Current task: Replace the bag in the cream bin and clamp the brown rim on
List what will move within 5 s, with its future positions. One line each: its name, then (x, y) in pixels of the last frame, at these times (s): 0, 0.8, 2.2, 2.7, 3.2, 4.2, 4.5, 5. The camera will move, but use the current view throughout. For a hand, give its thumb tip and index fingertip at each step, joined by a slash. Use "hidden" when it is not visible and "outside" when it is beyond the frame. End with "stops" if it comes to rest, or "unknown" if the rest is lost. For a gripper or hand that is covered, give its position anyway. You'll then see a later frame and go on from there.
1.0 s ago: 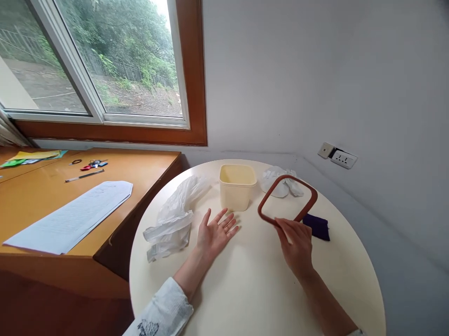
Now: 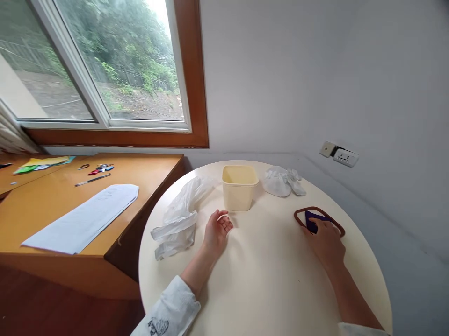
brown square rim: (319, 222) (347, 242) stops
large translucent white plastic bag: (180, 219) (182, 219) (265, 213) (305, 180) (295, 164) (277, 202) (267, 226) (262, 205)
cream plastic bin: (240, 188) (240, 188) (240, 188) (240, 188) (240, 193) (279, 265) stops
left hand: (221, 211)/(227, 214) (188, 186)/(189, 185) (221, 235)/(223, 237) (224, 169)/(225, 150) (236, 193)/(234, 175) (234, 195)/(237, 197) (254, 205)/(246, 196) (207, 213)/(205, 215)
right hand: (304, 226)/(309, 221) (289, 226)/(287, 220) unknown

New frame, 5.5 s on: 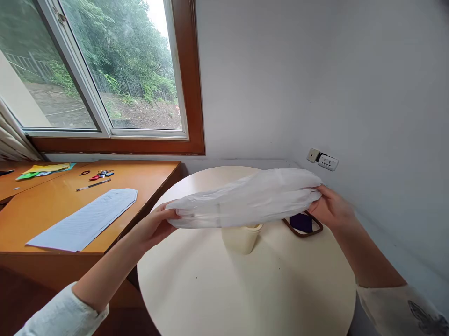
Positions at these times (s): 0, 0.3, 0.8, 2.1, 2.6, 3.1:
large translucent white plastic bag: (243, 201) (247, 215) (241, 229) (238, 243) (235, 245) (232, 251)
left hand: (183, 217)/(188, 206) (184, 224)/(185, 215) (197, 231)/(202, 217) unknown
right hand: (310, 183)/(301, 180) (299, 201)/(294, 207) (277, 211)/(276, 203) (260, 208)/(259, 209) (267, 236)/(270, 235) (262, 241)/(268, 250)

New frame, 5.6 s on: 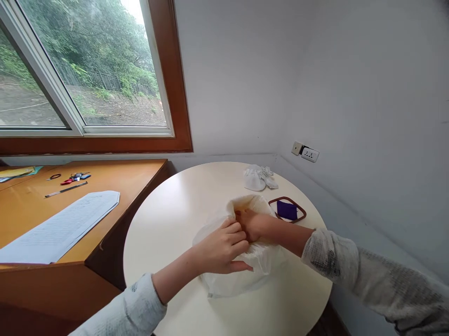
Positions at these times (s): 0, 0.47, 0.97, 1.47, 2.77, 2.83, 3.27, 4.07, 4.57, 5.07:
large translucent white plastic bag: (240, 245) (238, 243) (241, 243) (239, 241) (242, 229) (242, 227) (242, 223) (232, 222) (231, 224) (227, 220)
cream plastic bin: (246, 231) (245, 231) (246, 232) (245, 229) (243, 216) (243, 216) (245, 213) (237, 211) (237, 214) (230, 208)
left hand: (254, 270)/(243, 254) (253, 262)/(240, 251) (252, 259)/(237, 250) (250, 255)/(239, 246) (233, 241)/(218, 203) (232, 242)/(219, 205) (212, 193)/(215, 195) (226, 199)/(228, 200) (224, 201)/(228, 199) (217, 193)/(218, 194)

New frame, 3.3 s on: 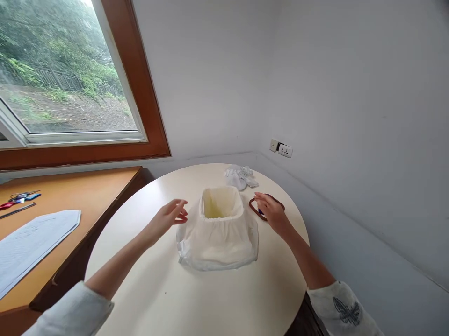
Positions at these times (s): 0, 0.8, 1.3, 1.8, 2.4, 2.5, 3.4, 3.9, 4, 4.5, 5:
brown square rim: (267, 206) (267, 206) (267, 206) (267, 206) (266, 207) (266, 207) (217, 168) (209, 172) (210, 172) (211, 176) (201, 184)
large translucent white plastic bag: (220, 231) (209, 230) (210, 233) (205, 229) (201, 228) stops
cream plastic bin: (222, 219) (214, 218) (215, 220) (207, 215) (201, 215) stops
left hand: (184, 203)/(190, 203) (201, 208)/(202, 208) (198, 210)/(204, 207) (191, 202)/(193, 202) (187, 191)/(186, 198) (180, 189)/(182, 195) (168, 178)/(169, 176) (172, 192)/(155, 162) (174, 196)/(159, 164) (178, 207)/(167, 170) (182, 215)/(180, 177)
right hand: (259, 203)/(255, 194) (213, 216)/(211, 221) (212, 223)/(205, 218) (202, 211)/(199, 210) (260, 219)/(264, 221) (261, 217)/(264, 220) (225, 183)/(226, 186) (218, 186)/(217, 188) (220, 187)/(218, 188) (220, 190)/(219, 192) (213, 196)/(211, 199)

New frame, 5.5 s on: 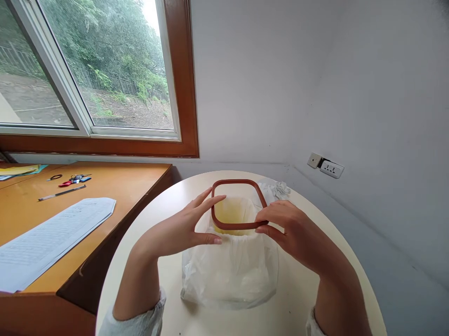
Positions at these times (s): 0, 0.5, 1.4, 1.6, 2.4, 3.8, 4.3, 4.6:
brown square rim: (239, 204) (240, 205) (235, 209) (235, 209) (260, 190) (254, 195) (249, 198) (242, 206)
left hand: (221, 240)/(225, 196) (221, 233)/(225, 203) (221, 227)/(221, 218) (221, 227)/(219, 221) (229, 247)/(237, 230) (230, 237)/(228, 244) (221, 222)/(220, 223) (219, 221)/(220, 199)
right hand: (263, 224)/(259, 232) (263, 226)/(259, 233) (259, 227)/(255, 233) (259, 228)/(255, 234) (274, 210)/(273, 212) (269, 214)/(268, 218) (267, 218)/(263, 219) (260, 224)/(256, 227)

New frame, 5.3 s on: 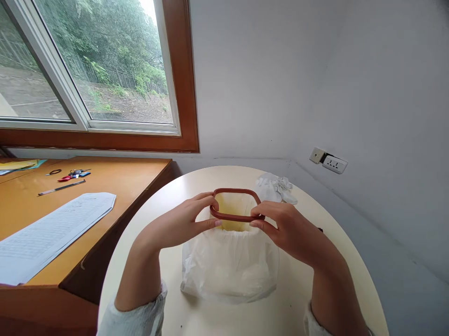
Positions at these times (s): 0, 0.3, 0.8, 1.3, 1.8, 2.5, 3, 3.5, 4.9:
brown square rim: (237, 204) (235, 206) (234, 210) stops
left hand: (222, 218)/(222, 215) (223, 218)/(219, 221) (222, 227)/(218, 227) (221, 230)/(220, 233) (221, 233)/(220, 235) (220, 231)/(221, 229) (218, 227)/(219, 190) (221, 229)/(225, 193) (223, 229)/(229, 193)
right hand: (257, 220)/(252, 226) (255, 222)/(255, 231) (254, 228)/(254, 237) (253, 231)/(255, 240) (253, 235)/(258, 241) (251, 232)/(254, 240) (251, 226)/(252, 188) (250, 231)/(248, 190) (251, 232)/(249, 190)

